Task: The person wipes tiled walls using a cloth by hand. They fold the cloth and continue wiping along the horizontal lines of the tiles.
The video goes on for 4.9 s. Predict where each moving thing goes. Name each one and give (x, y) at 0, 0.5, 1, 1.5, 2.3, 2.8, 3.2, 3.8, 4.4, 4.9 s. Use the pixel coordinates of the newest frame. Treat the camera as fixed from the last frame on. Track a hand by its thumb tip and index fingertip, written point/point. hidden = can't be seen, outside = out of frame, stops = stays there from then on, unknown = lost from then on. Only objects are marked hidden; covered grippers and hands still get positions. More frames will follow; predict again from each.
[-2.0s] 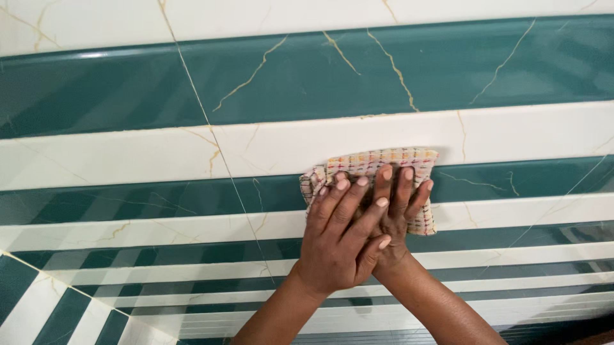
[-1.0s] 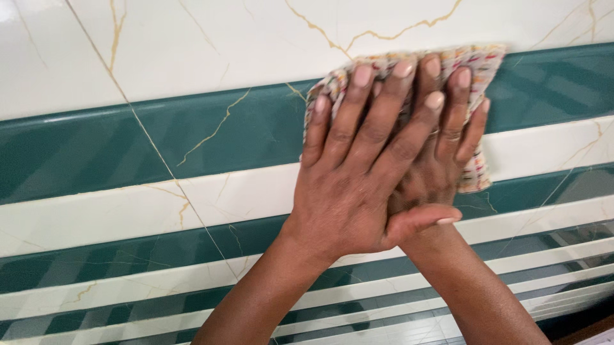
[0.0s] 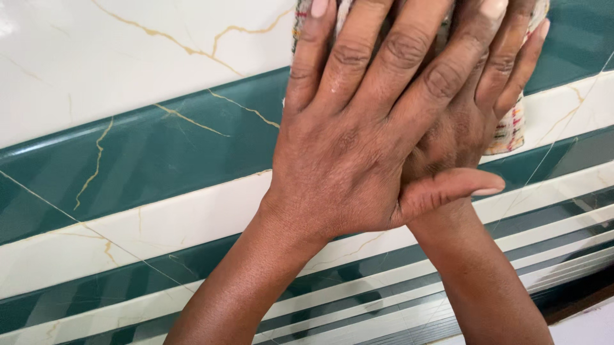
beige checkered cloth: (417, 53) (415, 71) (450, 101) (444, 93) (375, 242) (251, 287) (248, 319) (238, 320) (240, 318) (247, 327)
left hand: (500, 190)/(470, 36) (497, 197)/(467, 58) (520, 217)/(508, 90) (532, 206)/(505, 70) (398, 343)/(407, 251) outside/(259, 322) outside outside/(237, 344) outside/(236, 338) outside/(253, 339)
right hand: (357, 85)/(421, 10) (366, 98)/(420, 25) (384, 92)/(447, 10) (386, 101)/(450, 15) (267, 260)/(290, 209) (223, 325)/(216, 301) outside/(219, 332) (203, 339)/(222, 325) (210, 342)/(226, 319) (224, 338)/(247, 325)

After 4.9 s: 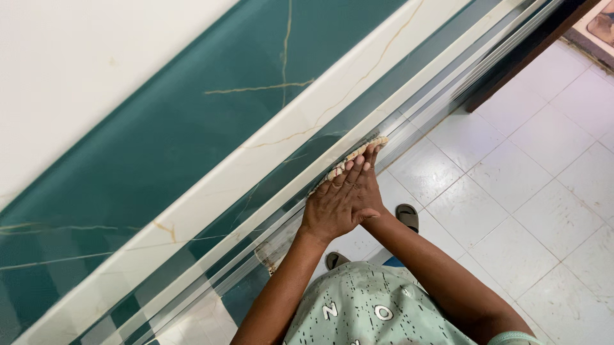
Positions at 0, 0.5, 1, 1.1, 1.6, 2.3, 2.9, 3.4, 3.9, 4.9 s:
beige checkered cloth: (351, 161) (389, 119) (403, 118) (391, 114) (396, 128) (402, 172) (385, 174) (391, 175) (376, 175) (396, 185)
left hand: (379, 211)/(366, 164) (420, 189)/(408, 130) (431, 187)/(419, 132) (425, 187)/(408, 130) (432, 177)/(431, 128) (398, 196)/(383, 170) (389, 177)/(392, 171) (331, 168)/(336, 164) (304, 162)/(311, 161) (341, 171)/(351, 169)
right hand: (330, 182)/(355, 157) (359, 148)/(396, 118) (369, 144)/(417, 114) (360, 150)/(403, 115) (390, 146)/(407, 122) (417, 167)/(411, 143) (399, 185)/(401, 177) (453, 141)/(442, 142) (466, 134)/(459, 142) (491, 133)/(473, 149)

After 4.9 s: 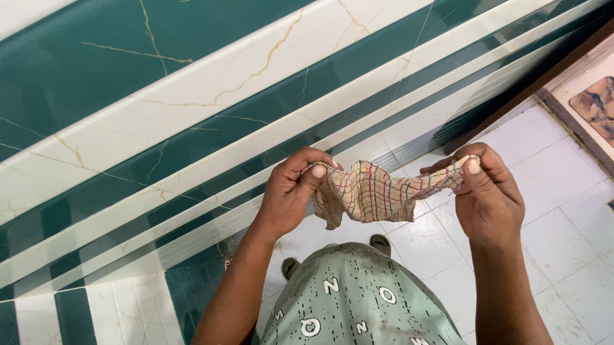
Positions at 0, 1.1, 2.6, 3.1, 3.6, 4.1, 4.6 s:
beige checkered cloth: (376, 192) (374, 195) (383, 191) (389, 181) (380, 192) (387, 182) (393, 190)
left hand: (324, 166)/(334, 167) (381, 214)/(386, 198) (377, 210)/(371, 183) (360, 192)/(371, 165) (364, 190)/(377, 169) (372, 192)/(386, 166) (382, 198)/(385, 176)
right hand: (478, 159)/(458, 171) (350, 156)/(343, 143) (427, 175)/(403, 159) (425, 170)/(414, 152) (409, 189)/(395, 164) (410, 160)/(404, 157) (408, 162)/(397, 164)

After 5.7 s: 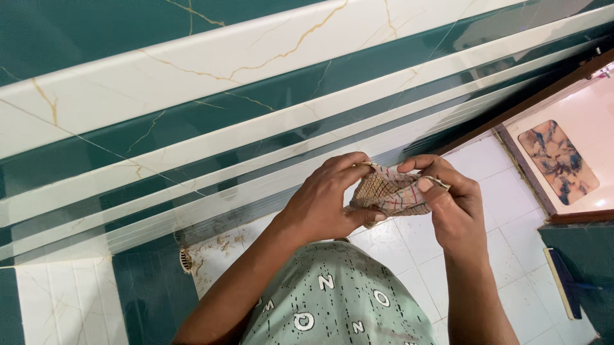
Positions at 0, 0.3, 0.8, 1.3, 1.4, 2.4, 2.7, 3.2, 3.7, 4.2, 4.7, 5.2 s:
beige checkered cloth: (391, 193) (386, 199) (387, 204) (386, 207) (389, 205) (352, 228) (350, 229) (344, 220) (378, 242) (389, 219) (337, 211) (332, 195)
left hand: (378, 220)/(368, 171) (361, 202)/(368, 181) (362, 201)/(368, 187) (366, 193)/(363, 193) (370, 195)/(368, 193) (359, 211)/(387, 188) (337, 220)/(392, 190) (326, 220)/(348, 213) (315, 232)/(327, 231) (314, 238)/(314, 241) (345, 198)/(355, 204) (340, 164)/(358, 174)
right hand: (423, 183)/(407, 188) (416, 163)/(409, 169) (426, 164)/(416, 182) (417, 199)/(409, 196) (407, 206)/(418, 194) (359, 243)/(374, 228) (356, 230)/(368, 221) (381, 220)/(394, 225) (451, 222)/(458, 232) (475, 205)/(482, 212) (386, 219)/(401, 210) (317, 230)/(324, 211)

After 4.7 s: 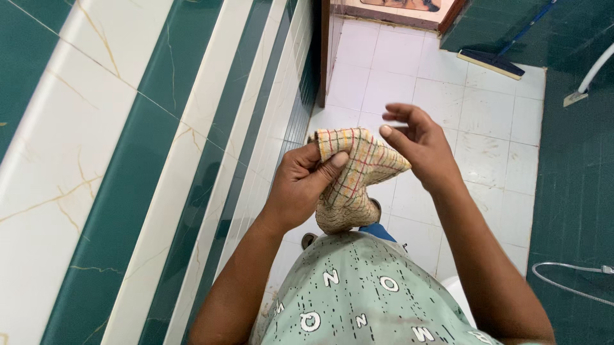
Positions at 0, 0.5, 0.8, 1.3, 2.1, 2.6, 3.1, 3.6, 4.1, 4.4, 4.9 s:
beige checkered cloth: (353, 172) (338, 166) (352, 156) (369, 155) (369, 127) (365, 137) (351, 126) (342, 131) (348, 127) (360, 137) (336, 178)
left hand: (346, 161)/(356, 154) (317, 147)/(334, 137) (329, 173)/(319, 124) (342, 154)/(320, 110) (332, 138)/(305, 55) (337, 136)/(329, 65) (312, 129)/(322, 96) (302, 126)/(303, 115) (298, 119)/(297, 115) (326, 129)/(308, 86) (292, 107)/(288, 82)
right hand: (384, 133)/(385, 115) (359, 194)/(347, 179) (386, 179)/(389, 149) (415, 153)/(422, 134) (414, 138)/(428, 103) (408, 121)/(423, 92) (397, 103)/(400, 74) (391, 90)/(392, 91) (403, 97)/(413, 81) (439, 93)/(439, 88) (361, 192)/(347, 179)

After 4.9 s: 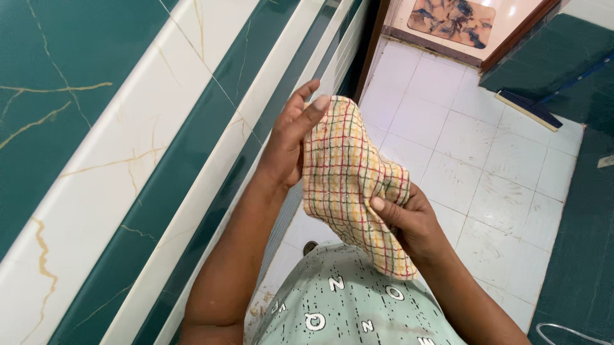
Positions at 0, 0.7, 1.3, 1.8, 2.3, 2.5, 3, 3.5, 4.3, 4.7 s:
beige checkered cloth: (353, 184) (370, 190) (354, 163) (362, 133) (362, 112) (364, 102) (388, 69) outside outside outside
left hand: (323, 106)/(322, 83) (338, 179)/(336, 145) (330, 161)/(302, 120) (316, 144)/(317, 128) (319, 128)/(317, 98) (320, 119)/(327, 106) (342, 98)/(319, 59) (360, 18)/outside outside (330, 45)/outside
right hand: (375, 202)/(363, 188) (380, 189)/(372, 178) (390, 152)/(401, 130) (395, 123)/(415, 80) (392, 104)/(404, 58) (401, 85)/(409, 74) (400, 32)/outside (391, 19)/outside outside (326, 36)/outside

